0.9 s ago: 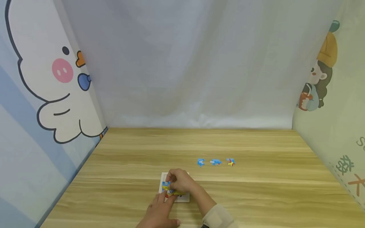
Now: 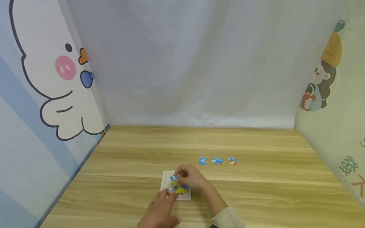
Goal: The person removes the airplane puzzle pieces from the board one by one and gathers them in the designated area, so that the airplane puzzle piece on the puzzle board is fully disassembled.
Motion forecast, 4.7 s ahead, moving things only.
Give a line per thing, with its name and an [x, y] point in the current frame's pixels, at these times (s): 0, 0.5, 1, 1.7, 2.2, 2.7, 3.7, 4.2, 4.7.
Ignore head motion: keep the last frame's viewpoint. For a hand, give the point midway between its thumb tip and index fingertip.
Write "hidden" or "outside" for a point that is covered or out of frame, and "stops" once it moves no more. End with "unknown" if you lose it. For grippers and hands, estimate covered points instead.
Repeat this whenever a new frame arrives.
blue and yellow edge puzzle piece: [175, 181] [183, 178] [193, 174] [203, 172] stops
right hand: [175, 175] [183, 172] [193, 168] [202, 167] [203, 167] [196, 166] [178, 175] [176, 179] [176, 178]

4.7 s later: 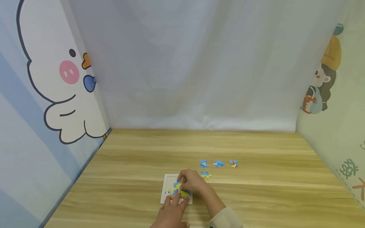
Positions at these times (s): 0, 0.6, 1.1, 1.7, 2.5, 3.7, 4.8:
yellow and blue puzzle piece with airplane body: [178, 186] [176, 184] [185, 182] [199, 180] [216, 176] [220, 175] [220, 174]
right hand: [177, 181] [176, 177] [183, 173] [197, 171] [213, 168] [217, 167] [209, 175]

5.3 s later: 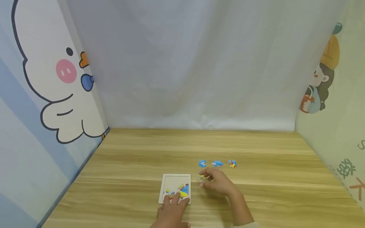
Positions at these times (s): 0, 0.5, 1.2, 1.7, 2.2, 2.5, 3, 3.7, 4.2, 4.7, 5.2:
blue, yellow and red puzzle piece: [184, 187] [184, 187] [184, 188] [184, 187] [184, 187] [183, 187] [183, 185] [196, 183] [211, 179] [224, 175] [235, 174]
right hand: [197, 175] [185, 177] [183, 184] [183, 184] [184, 183] [184, 182] [184, 178] [196, 176] [209, 172] [220, 170] [232, 168]

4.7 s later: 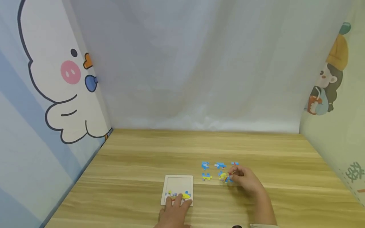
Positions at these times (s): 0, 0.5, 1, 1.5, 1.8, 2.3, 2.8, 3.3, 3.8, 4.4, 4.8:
blue, yellow and red puzzle piece: [228, 177] [240, 177] stops
right hand: [225, 172] [236, 170] [237, 170] [236, 171] [237, 171] [235, 171] [225, 170] [209, 171] [195, 174] [181, 179] [173, 182]

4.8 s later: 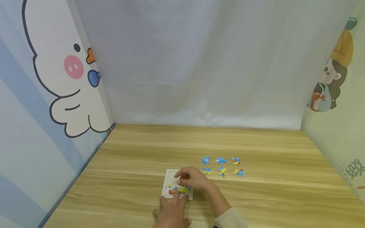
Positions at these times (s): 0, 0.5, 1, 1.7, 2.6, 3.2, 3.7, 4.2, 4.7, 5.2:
white corner puzzle piece with red patch: [169, 189] [169, 189] [169, 190] [168, 189] [184, 179] [200, 183] [207, 183] stops
right hand: [175, 176] [172, 180] [172, 182] [171, 180] [184, 170] [198, 174] [205, 175] [205, 174] [204, 173] [195, 171]

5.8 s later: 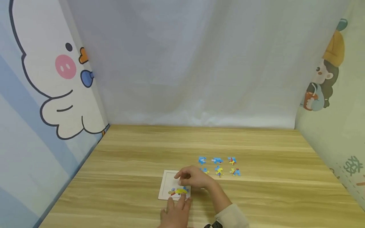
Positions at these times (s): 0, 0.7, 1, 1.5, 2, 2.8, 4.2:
white edge puzzle piece with red and yellow patches: [174, 192] [174, 193] [174, 193] [173, 192] [174, 189] [183, 187] [215, 186]
right hand: [176, 177] [173, 185] [173, 185] [173, 186] [174, 182] [184, 179] [212, 177]

